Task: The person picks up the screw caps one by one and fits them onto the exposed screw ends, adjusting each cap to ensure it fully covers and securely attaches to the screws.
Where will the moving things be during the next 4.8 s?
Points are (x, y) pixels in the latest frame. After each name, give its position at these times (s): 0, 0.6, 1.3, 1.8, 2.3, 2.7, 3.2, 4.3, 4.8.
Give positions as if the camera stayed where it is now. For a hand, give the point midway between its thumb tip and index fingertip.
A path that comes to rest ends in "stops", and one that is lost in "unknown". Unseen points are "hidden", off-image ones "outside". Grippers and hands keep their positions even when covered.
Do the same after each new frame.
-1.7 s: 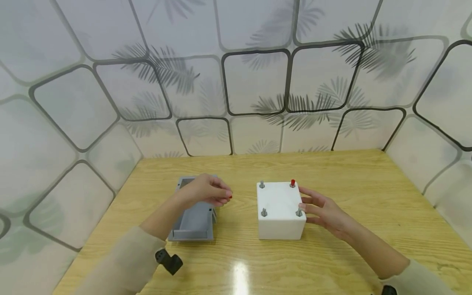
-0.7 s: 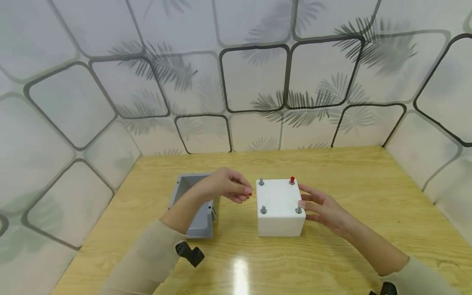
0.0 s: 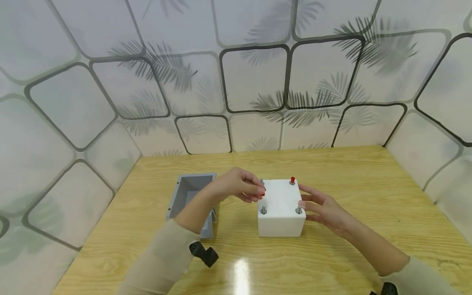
small red screw cap: (263, 194) (278, 193) (296, 199) (301, 204) (300, 207) (300, 208) hidden (300, 207) (300, 207)
left hand: (263, 192) (279, 191) (297, 196) (301, 201) (301, 203) (301, 204) (301, 207) (300, 202) (296, 196)

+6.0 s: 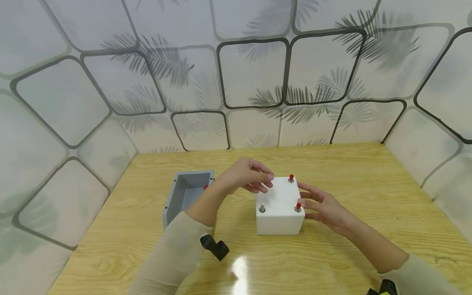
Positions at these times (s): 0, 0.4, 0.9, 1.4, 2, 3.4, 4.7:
left hand: (273, 177) (263, 173) (250, 167) (240, 166) (224, 173) (205, 183) (208, 191)

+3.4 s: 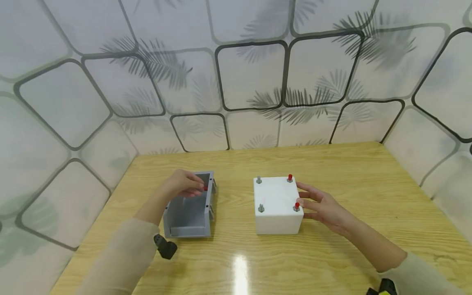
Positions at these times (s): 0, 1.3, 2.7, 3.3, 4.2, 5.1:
left hand: (204, 185) (208, 193) (207, 196) (210, 196) (208, 200) (209, 200)

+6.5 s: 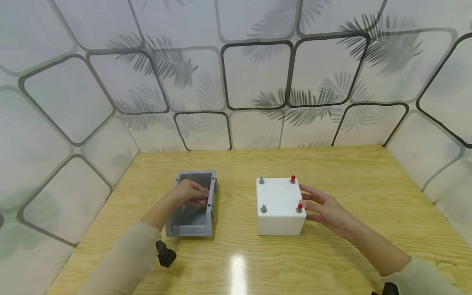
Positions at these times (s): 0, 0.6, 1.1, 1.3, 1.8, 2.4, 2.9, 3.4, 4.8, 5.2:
small red screw cap: hidden (204, 192) (204, 192) (205, 192) (215, 189) (226, 186) (236, 180) (244, 174) (262, 177) (263, 178)
left hand: (208, 195) (205, 190) (206, 187) (208, 187) (217, 186) (228, 183) (237, 177) (246, 172) (263, 174) (264, 175)

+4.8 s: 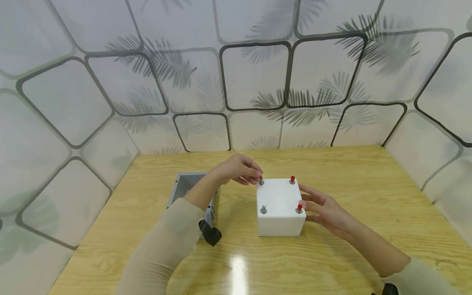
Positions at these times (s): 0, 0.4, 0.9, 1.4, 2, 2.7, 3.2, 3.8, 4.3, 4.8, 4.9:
left hand: (262, 174) (263, 175) (263, 176) (262, 176) (262, 178) (263, 179) (263, 179) (260, 177) (253, 174) (249, 171) (248, 171)

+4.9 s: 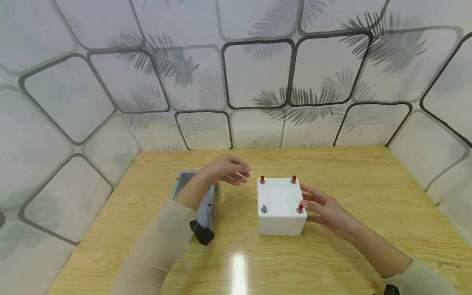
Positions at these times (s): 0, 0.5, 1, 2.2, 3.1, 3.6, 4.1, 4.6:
left hand: (249, 170) (236, 166) (224, 167) (208, 179) (208, 185) stops

